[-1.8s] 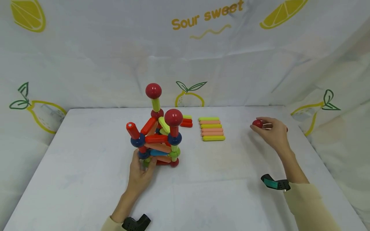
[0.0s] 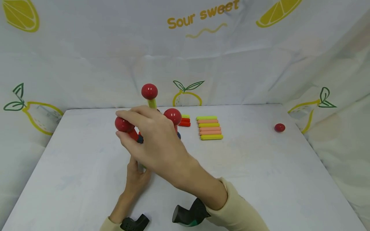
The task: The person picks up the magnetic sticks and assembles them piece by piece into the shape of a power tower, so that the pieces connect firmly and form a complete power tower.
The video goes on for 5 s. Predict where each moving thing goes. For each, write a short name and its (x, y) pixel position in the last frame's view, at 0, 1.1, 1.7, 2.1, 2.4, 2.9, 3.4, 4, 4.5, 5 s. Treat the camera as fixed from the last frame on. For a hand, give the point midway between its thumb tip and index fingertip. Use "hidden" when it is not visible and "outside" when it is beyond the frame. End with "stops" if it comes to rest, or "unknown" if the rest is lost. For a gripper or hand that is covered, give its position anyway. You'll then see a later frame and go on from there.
magnetic stick tower: (151, 132) (151, 132) (151, 132) (159, 141) (157, 141) (156, 141) (156, 141) (154, 141) stops
long yellow magnetic stick: (212, 137) (212, 137) (212, 137) (206, 137) (207, 144) (208, 146) (178, 151) (148, 136) (144, 131) (152, 131)
left hand: (154, 155) (145, 151) (112, 120) (136, 125) (142, 133) (143, 136) stops
right hand: (121, 125) (147, 141) (216, 137) (214, 142) (212, 146) (208, 147) (181, 150) (153, 139) (150, 135) (164, 137)

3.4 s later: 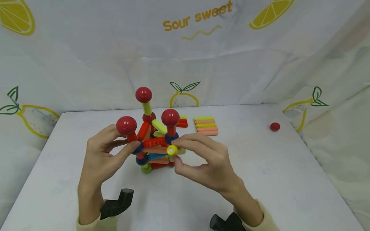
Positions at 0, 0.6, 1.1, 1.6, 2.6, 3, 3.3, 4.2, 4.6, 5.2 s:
magnetic stick tower: (154, 142) (152, 142) (149, 140) (151, 140) (160, 137) (158, 138) (160, 137) (159, 136) stops
red magnetic ball: (127, 126) (127, 126) (125, 126) (126, 128) (134, 103) (144, 97) (153, 96) stops
long yellow magnetic stick: (175, 151) (145, 137) (141, 131) (148, 130) (141, 122) (142, 123) (147, 122) stops
long peach magnetic stick: (208, 133) (208, 133) (208, 133) (208, 133) (208, 133) (208, 133) (208, 133) (202, 141) (203, 131) (172, 141)
left hand: (140, 136) (140, 138) (139, 137) (140, 138) (144, 136) (160, 144) (164, 141) (161, 140) (153, 134) (134, 132)
right hand: (179, 150) (150, 140) (147, 136) (161, 138) (167, 159) (170, 165) (207, 135) (204, 142) (205, 132) (186, 145)

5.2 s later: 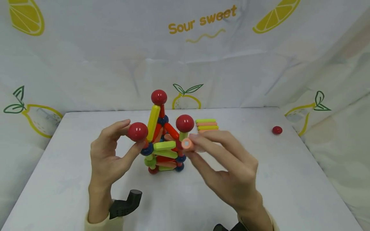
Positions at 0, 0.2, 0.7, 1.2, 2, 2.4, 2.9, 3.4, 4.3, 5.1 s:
red magnetic ball: (159, 98) (159, 98) (159, 97) (159, 97) (159, 97) (173, 98) (185, 114) (188, 119) (191, 123) (191, 122)
long yellow magnetic stick: (153, 123) (153, 123) (153, 121) (154, 119) (154, 118) (160, 116) (165, 122) (170, 120) (176, 121) (176, 121)
long peach magnetic stick: (190, 144) (163, 150) (151, 141) (151, 134) (163, 136) (158, 135) (148, 127) (151, 120) (158, 120) (158, 120)
long peach magnetic stick: (208, 131) (208, 131) (208, 131) (208, 131) (208, 131) (208, 131) (208, 131) (208, 131) (203, 137) (218, 125)
left hand: (139, 133) (141, 133) (142, 133) (143, 132) (146, 136) (146, 140) (151, 146) (165, 151) (164, 146) (148, 131)
right hand: (192, 147) (167, 153) (157, 147) (155, 139) (189, 138) (187, 149) (168, 171) (179, 166) (205, 139) (216, 126)

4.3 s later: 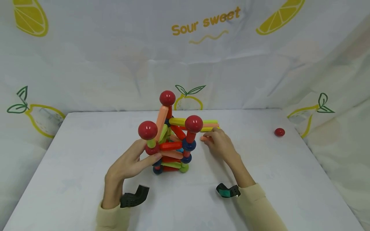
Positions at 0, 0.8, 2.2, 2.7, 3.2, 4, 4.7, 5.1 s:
magnetic stick tower: (171, 140) (171, 140) (166, 138) (170, 140) (166, 139) (149, 139) stops
red magnetic ball: (194, 124) (194, 124) (194, 123) (193, 124) (188, 123) (168, 121) stops
long yellow magnetic stick: (179, 122) (179, 122) (179, 122) (178, 122) (173, 121) (156, 119) stops
long peach magnetic stick: (161, 122) (161, 122) (161, 120) (161, 119) (158, 117) (140, 116) stops
long peach magnetic stick: (205, 139) (221, 126) (160, 135) (171, 138) (167, 136) (148, 135) stops
left hand: (167, 147) (151, 132) (152, 134) (159, 146) (159, 149) (142, 146) stops
right hand: (207, 140) (218, 127) (165, 140) (194, 142) (182, 145) (179, 144) (186, 129) (187, 135)

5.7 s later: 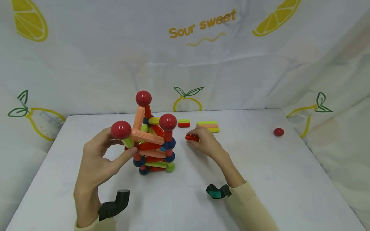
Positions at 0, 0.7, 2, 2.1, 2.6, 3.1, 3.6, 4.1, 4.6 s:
red magnetic ball: (168, 122) (168, 122) hidden hidden hidden (159, 133) (143, 146) (136, 147) (136, 148)
long yellow magnetic stick: (154, 121) (154, 121) hidden hidden hidden hidden hidden (156, 141) (158, 144)
long peach magnetic stick: (139, 119) (139, 119) (138, 115) (138, 114) (139, 115) (146, 113) (147, 123) (149, 125) (154, 127)
long peach magnetic stick: (148, 137) (148, 137) (137, 137) (137, 137) (145, 138) (142, 136) hidden hidden hidden
short red magnetic stick: (192, 137) (194, 108) hidden hidden (144, 127) (138, 124) (130, 130) (129, 128) (134, 127)
left hand: (135, 141) (134, 135) (133, 134) (134, 134) (136, 144) (132, 141) (148, 152) (152, 151) (151, 149)
right hand: (191, 140) (190, 112) (138, 138) (137, 138) (149, 129) (155, 138) (143, 159) (172, 138) (183, 117)

